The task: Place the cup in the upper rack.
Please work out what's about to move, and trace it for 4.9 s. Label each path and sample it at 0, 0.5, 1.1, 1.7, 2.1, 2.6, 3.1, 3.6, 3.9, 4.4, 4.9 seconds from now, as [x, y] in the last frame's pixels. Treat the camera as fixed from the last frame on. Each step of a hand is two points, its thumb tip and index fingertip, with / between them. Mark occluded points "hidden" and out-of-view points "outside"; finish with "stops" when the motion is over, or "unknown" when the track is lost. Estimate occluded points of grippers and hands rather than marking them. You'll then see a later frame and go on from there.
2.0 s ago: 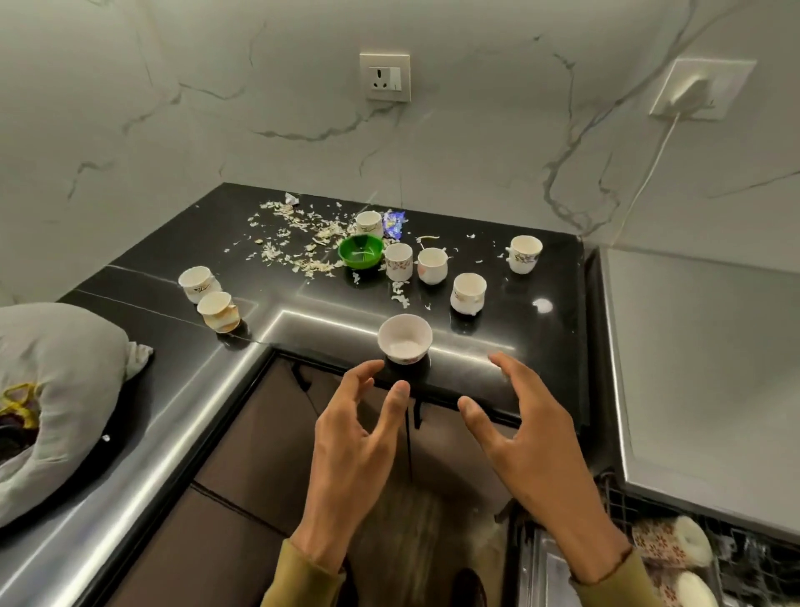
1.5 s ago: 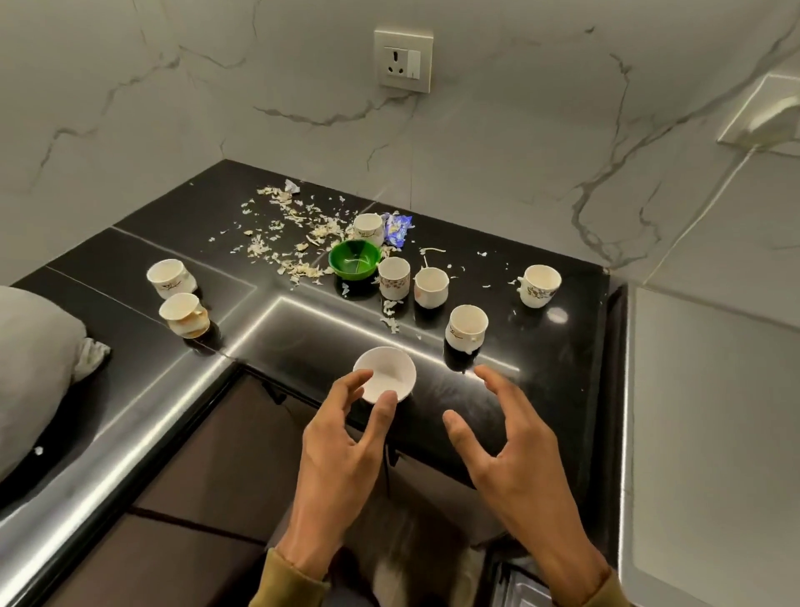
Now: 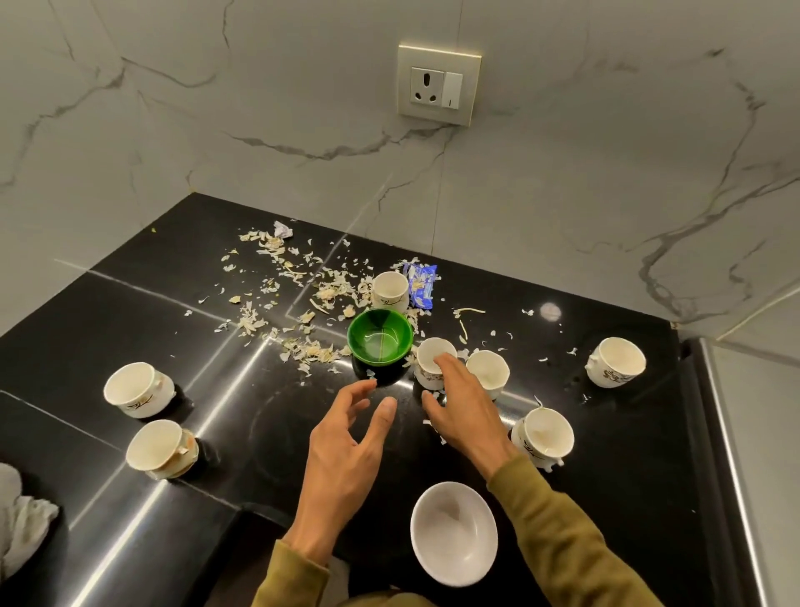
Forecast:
white mug with multicolored floral band: [432, 363] [428, 389] [454, 423] [431, 427] [440, 423] [438, 422] [440, 424] [446, 435] [469, 453] [502, 484] [541, 522]
white cup with bird design: [544, 437] [544, 437] [544, 437] [544, 437] [540, 435] [485, 438] stops
white cup with orange flower: [486, 373] [486, 373] [486, 373] [486, 373] [486, 373] [486, 373] [479, 374] [542, 414] [561, 432] [592, 453] [653, 504]
left hand: [392, 405]/[380, 378] [399, 424]/[386, 400] [470, 455]/[458, 406] [473, 455]/[431, 401] [478, 451]/[443, 398] [479, 451]/[445, 396] [487, 447]/[444, 396] [488, 466]/[447, 405] [513, 489]/[472, 422] [551, 528]/[508, 453] [595, 576]/[541, 489]
right hand: [426, 392]/[436, 358] [419, 405]/[426, 416] [449, 426]/[439, 422] [504, 408]/[497, 387] [522, 455]/[554, 409] [480, 462]/[491, 398] [475, 398]/[469, 348] [523, 427]/[545, 386] [533, 448]/[586, 398] [566, 472]/[605, 430] [686, 524]/[644, 476]

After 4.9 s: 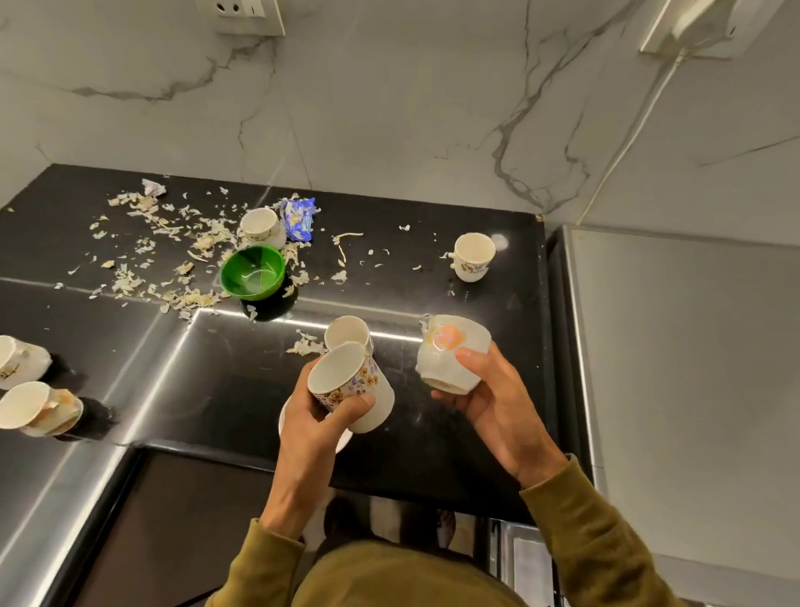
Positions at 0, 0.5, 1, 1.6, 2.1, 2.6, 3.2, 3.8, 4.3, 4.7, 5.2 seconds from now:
white mug with multicolored floral band: [351, 386] [318, 481] outside outside outside outside outside outside outside outside outside
white cup with orange flower: [452, 354] [449, 482] outside outside outside outside outside outside outside stops
left hand: [368, 408]/[352, 360] [328, 526]/[325, 435] outside/[354, 602] outside outside outside outside outside outside outside outside
right hand: [456, 358]/[448, 334] [459, 494]/[456, 436] outside outside outside outside outside outside outside outside outside

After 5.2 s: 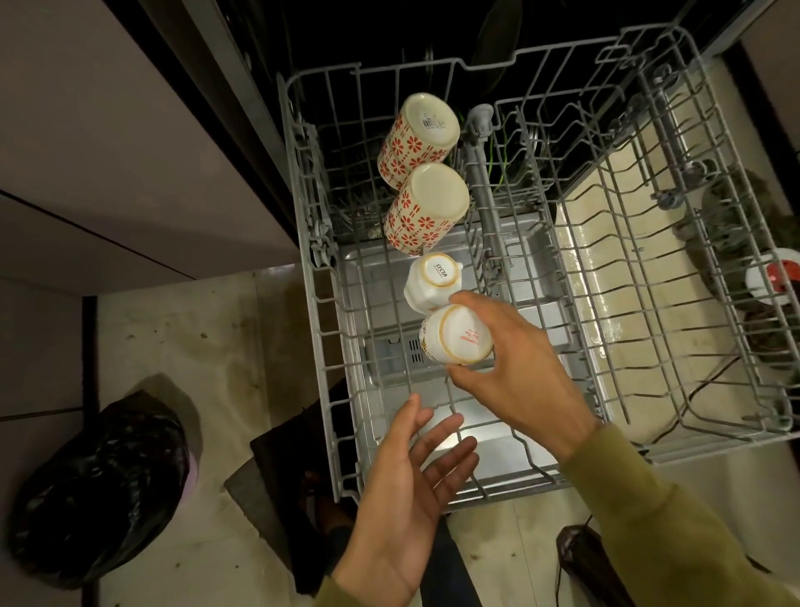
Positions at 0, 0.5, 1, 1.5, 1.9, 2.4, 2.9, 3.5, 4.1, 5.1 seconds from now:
white mug with multicolored floral band: [455, 334] [444, 333] [438, 336] [437, 332] [437, 332] [437, 332] [437, 332] [437, 332] [437, 332] hidden
left hand: [425, 391]/[441, 406] [421, 396]/[436, 406] [414, 396]/[428, 401] [414, 365]/[405, 351] unknown
right hand: [449, 368]/[451, 296] [439, 360]/[437, 295] [436, 366]/[454, 299] [454, 356]/[478, 294] unknown

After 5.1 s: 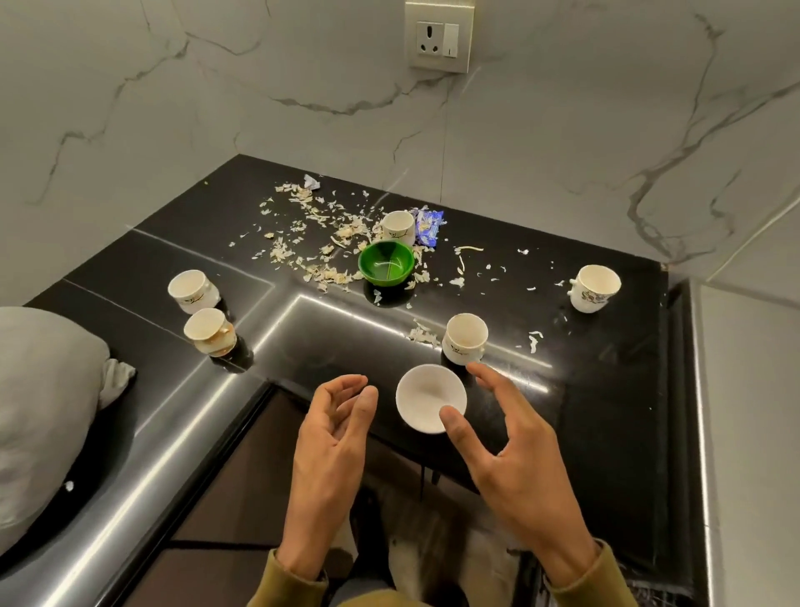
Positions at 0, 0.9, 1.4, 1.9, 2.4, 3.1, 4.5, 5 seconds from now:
white cup with bird design: [464, 338] [464, 338] [403, 324] [343, 292] [330, 286] [344, 285] [500, 499] outside
white cup with bird design: [399, 228] [399, 228] [399, 228] [399, 228] [399, 226] [429, 267] [649, 549] outside
left hand: [372, 397]/[368, 373] [301, 286]/[312, 281] [357, 312]/[351, 298] [359, 302]/[341, 273] [346, 285]/[329, 269] [358, 287]/[348, 269] [531, 507]/[525, 492] outside
right hand: [444, 416]/[465, 360] [442, 335]/[478, 307] [382, 327]/[400, 290] [336, 258]/[349, 244] [405, 240]/[405, 236] [441, 270]/[434, 270] [633, 587]/[659, 516] outside

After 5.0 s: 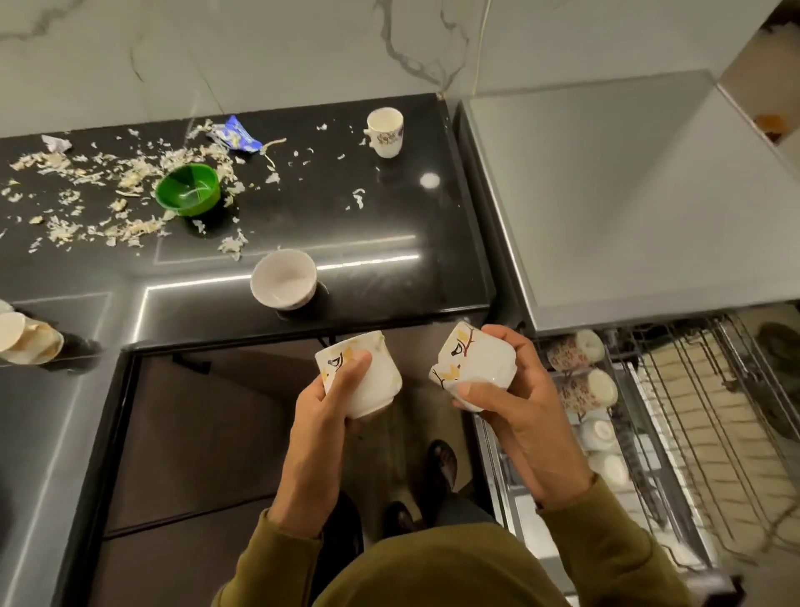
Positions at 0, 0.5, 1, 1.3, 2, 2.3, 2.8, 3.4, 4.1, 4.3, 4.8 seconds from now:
white cup with bird design: [359, 373] [422, 489] outside outside outside outside outside [692, 531] [652, 520] hidden hidden
white cup with bird design: [475, 364] [569, 510] outside outside outside outside outside [765, 468] [624, 354] [622, 355] [611, 355]
left hand: [371, 359]/[378, 358] [431, 485]/[440, 464] outside/[575, 570] outside outside outside/[717, 598] outside/[794, 575] [714, 522]/[672, 511] [675, 504]/[644, 512] unknown
right hand: [459, 399]/[475, 335] [529, 540]/[567, 456] outside/[731, 595] outside outside outside outside [739, 486]/[751, 441] [611, 367]/[619, 331] [611, 366]/[619, 333] [600, 365]/[607, 335]

